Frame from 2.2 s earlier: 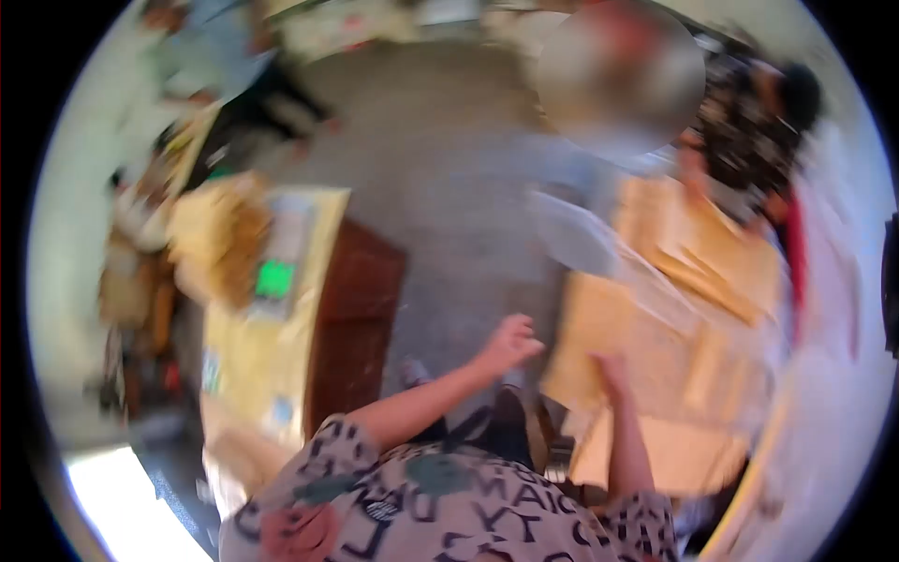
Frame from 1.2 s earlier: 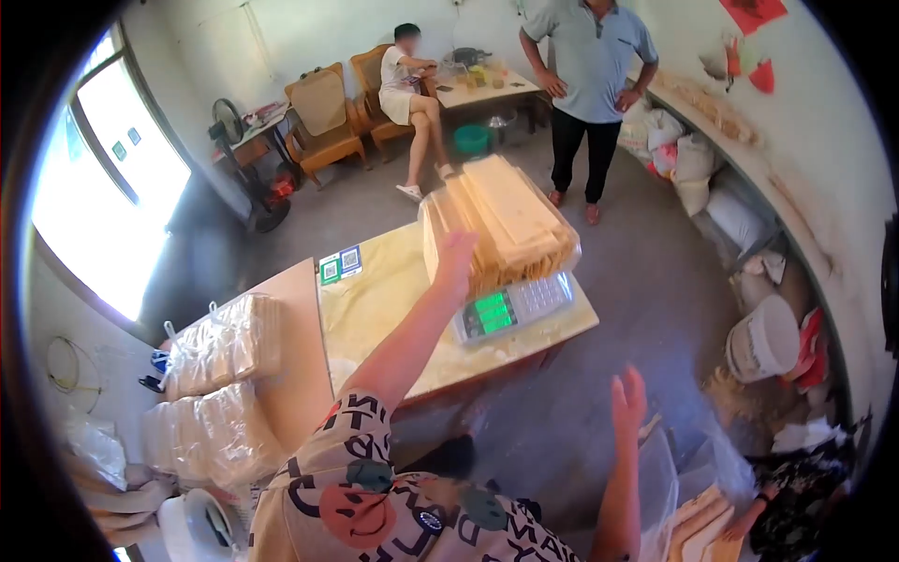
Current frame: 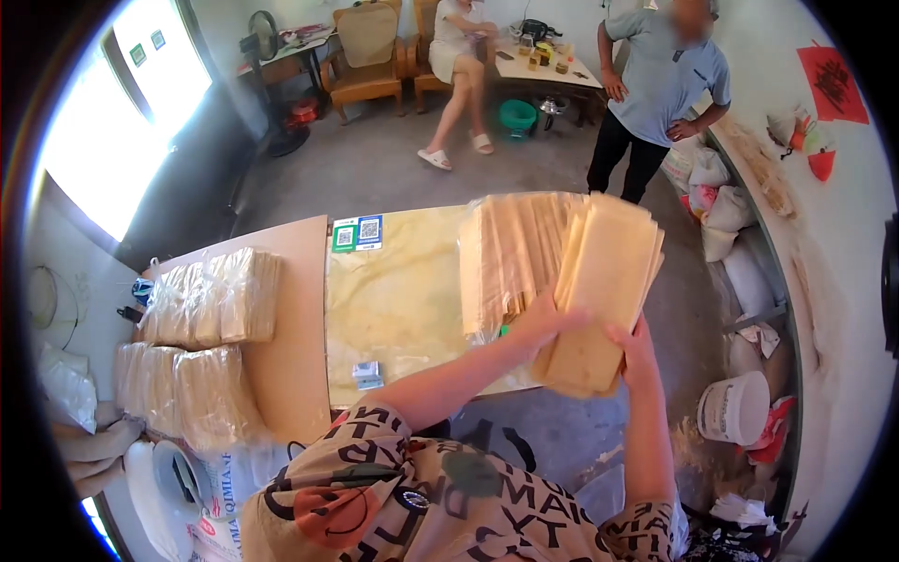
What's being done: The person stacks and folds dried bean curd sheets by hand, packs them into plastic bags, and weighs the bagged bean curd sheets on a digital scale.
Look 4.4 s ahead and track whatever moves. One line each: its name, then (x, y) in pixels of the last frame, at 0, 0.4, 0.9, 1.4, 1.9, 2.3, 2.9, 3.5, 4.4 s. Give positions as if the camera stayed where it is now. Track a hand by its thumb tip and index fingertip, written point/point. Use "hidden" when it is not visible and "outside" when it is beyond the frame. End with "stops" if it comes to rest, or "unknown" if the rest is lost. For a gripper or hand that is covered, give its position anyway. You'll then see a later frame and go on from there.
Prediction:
stack of folded bean curd sheets: (600, 295) (595, 375) (573, 387) (474, 348) (506, 330) (512, 334) (526, 332) (523, 331) (483, 303)
clear bag filled with bean curd sheets: (520, 260) (520, 260) (542, 257) (549, 259) (538, 256) (533, 254) stops
left hand: (588, 310)/(573, 275) (576, 395)/(577, 358) (484, 319)/(480, 306) (482, 294)/(485, 293) (468, 285)/(465, 285) (465, 269)/(457, 275) (465, 279)/(459, 282) (449, 292)/(449, 290) (470, 295)/(472, 298)
right hand: (609, 325)/(615, 296) (596, 399)/(602, 376) (572, 408)/(585, 387) (483, 367)/(495, 335) (512, 343)/(533, 311) (512, 343)/(527, 307) (524, 321)/(531, 284) (520, 316)/(529, 284) (495, 289)/(512, 265)

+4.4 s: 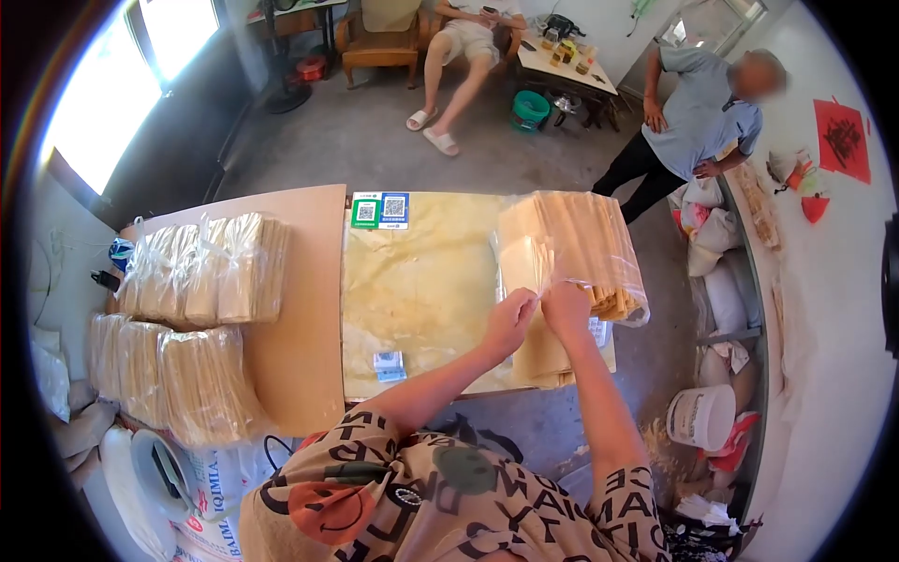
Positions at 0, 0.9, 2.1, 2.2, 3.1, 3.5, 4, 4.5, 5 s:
stack of folded bean curd sheets: (534, 306) (520, 261) hidden hidden hidden hidden hidden hidden hidden
clear bag filled with bean curd sheets: (573, 257) (568, 258) (381, 292) (373, 291) (390, 300) (389, 300) (404, 302) (376, 289) (407, 294)
left hand: (532, 300)/(532, 303) (518, 325)/(515, 307) (281, 280)/(287, 269) (285, 296)/(287, 279) (289, 336)/(326, 329) (309, 337)/(342, 316) (329, 344)/(354, 336) (323, 213)/(346, 214) (421, 240)/(437, 255)
right hand: (545, 292)/(561, 271) (601, 319)/(624, 305) (509, 226)/(495, 223) (497, 233)/(486, 226) (314, 243)/(333, 258) (300, 281)/(318, 305) (315, 261)/(335, 275) (413, 242)/(424, 240) (396, 373)/(394, 352)

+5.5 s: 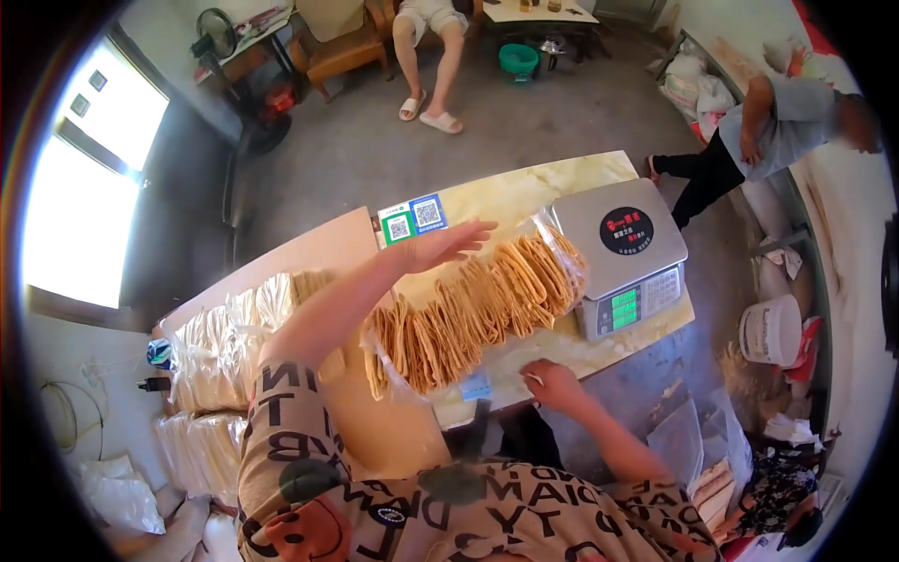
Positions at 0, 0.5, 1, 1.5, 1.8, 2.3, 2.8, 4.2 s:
clear bag filled with bean curd sheets: (475, 309) (466, 308) (460, 306) (459, 316) (466, 314) (482, 308) (487, 301) (478, 283)
left hand: (478, 225)/(497, 231) (497, 221)/(506, 232) unknown
right hand: (522, 385)/(519, 375) (538, 343)/(539, 334) (572, 306)/(569, 298) (529, 337)/(526, 334) (472, 387)/(477, 374) (433, 410)/(422, 387) (430, 399)/(420, 373) (532, 306)/(518, 281)

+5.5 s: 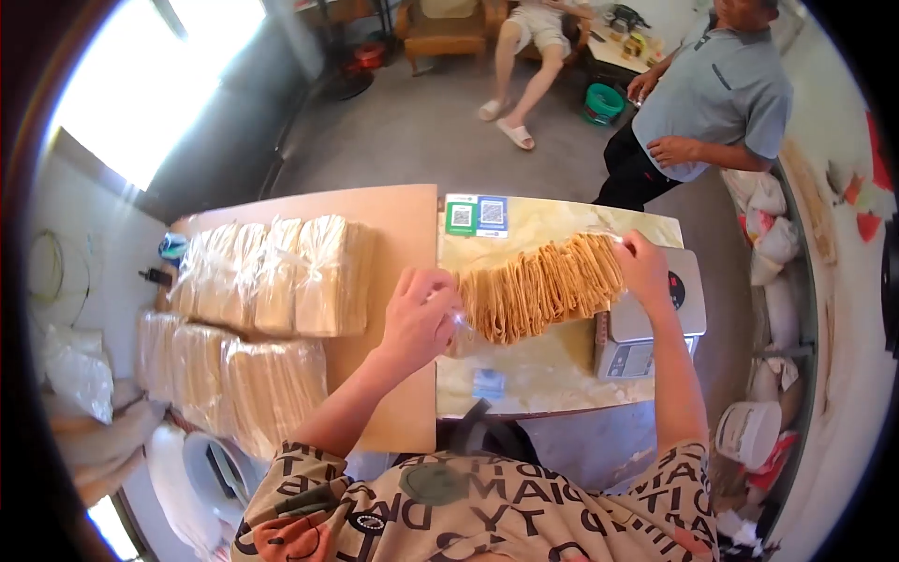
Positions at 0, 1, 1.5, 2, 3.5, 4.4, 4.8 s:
empty clear plastic bag: hidden hidden hidden hidden (724, 527) (751, 511) (760, 504)
left hand: (450, 320)/(453, 314) (394, 290)/(387, 268) (656, 333)/(668, 310) (743, 453)/(751, 443) (767, 469)/(766, 463) (769, 464)/(768, 457) (766, 459)/(766, 451)
right hand: (620, 247)/(625, 250) (676, 343)/(670, 335) (660, 463)/(655, 457) (708, 497)/(704, 494) (720, 524)/(720, 524) (746, 508)/(744, 512) (755, 498)/(752, 502)

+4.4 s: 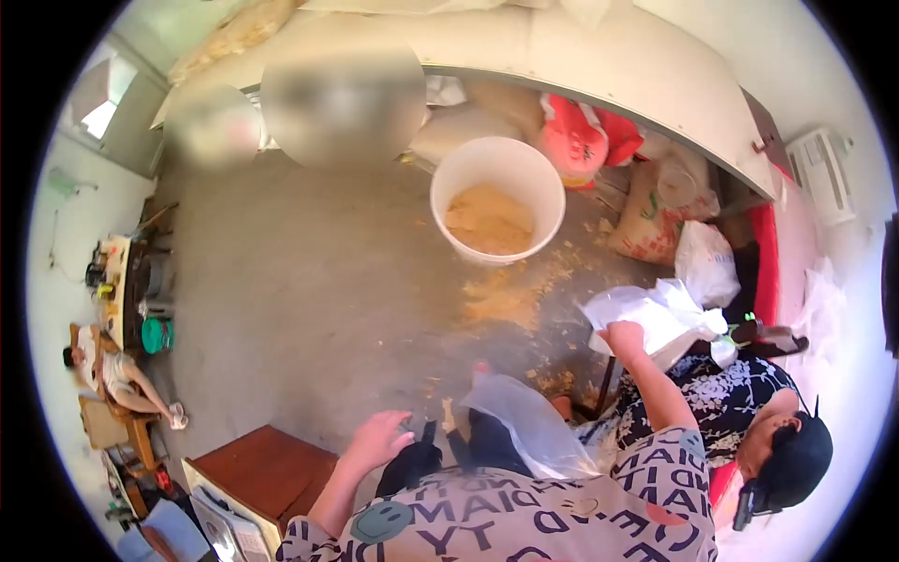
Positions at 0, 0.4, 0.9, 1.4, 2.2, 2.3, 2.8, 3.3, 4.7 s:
empty clear plastic bag: (625, 312) (617, 304) (323, 479) (244, 535) outside outside outside outside outside
left hand: (409, 438)/(406, 415) (381, 460)/(378, 438) (322, 478)/(299, 450) (217, 541)/(218, 536) outside outside outside outside outside
right hand: (605, 333)/(613, 334) (584, 327)/(593, 328) (314, 492)/(312, 481) (268, 517)/(268, 515) outside outside outside outside outside

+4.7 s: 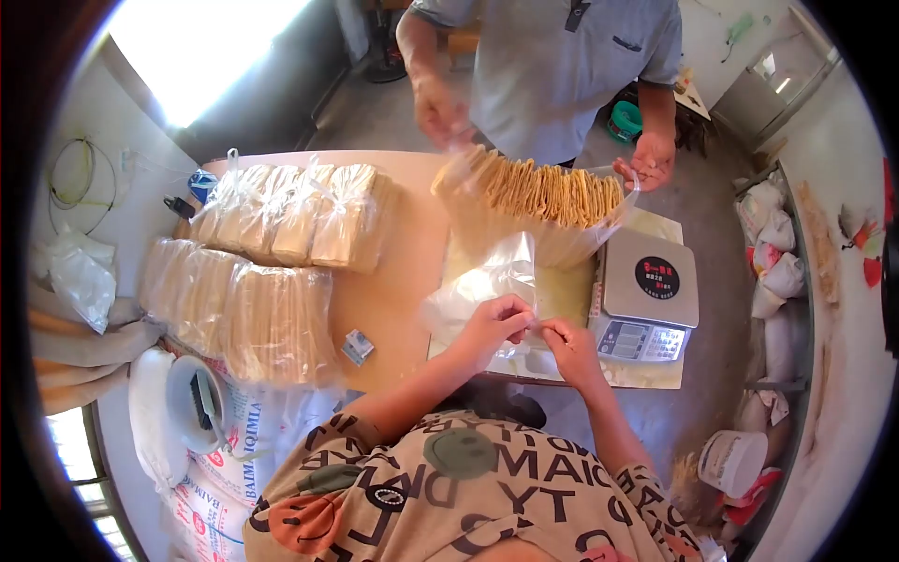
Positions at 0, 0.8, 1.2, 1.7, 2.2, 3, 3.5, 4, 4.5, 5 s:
empty clear plastic bag: (485, 295) (507, 310) (510, 321) (514, 329) (506, 326) (525, 275) (526, 243) (547, 237) (542, 317) (541, 301)
left hand: (530, 319)/(529, 318) (528, 321)/(524, 320) (510, 315)/(507, 318) (413, 309)/(405, 303) (483, 284)/(483, 283) (430, 279)/(431, 265) (433, 214)/(444, 191) (476, 177)/(483, 167) (451, 264)/(464, 252) (418, 262)/(426, 243)
right hand: (546, 331)/(543, 328) (538, 323)/(535, 324) (538, 320)/(537, 324) (634, 303)/(632, 306) (560, 306)/(565, 285) (625, 233)/(620, 225) (627, 230)/(628, 206) (626, 209)/(619, 199) (627, 268)/(621, 257) (645, 279)/(636, 262)

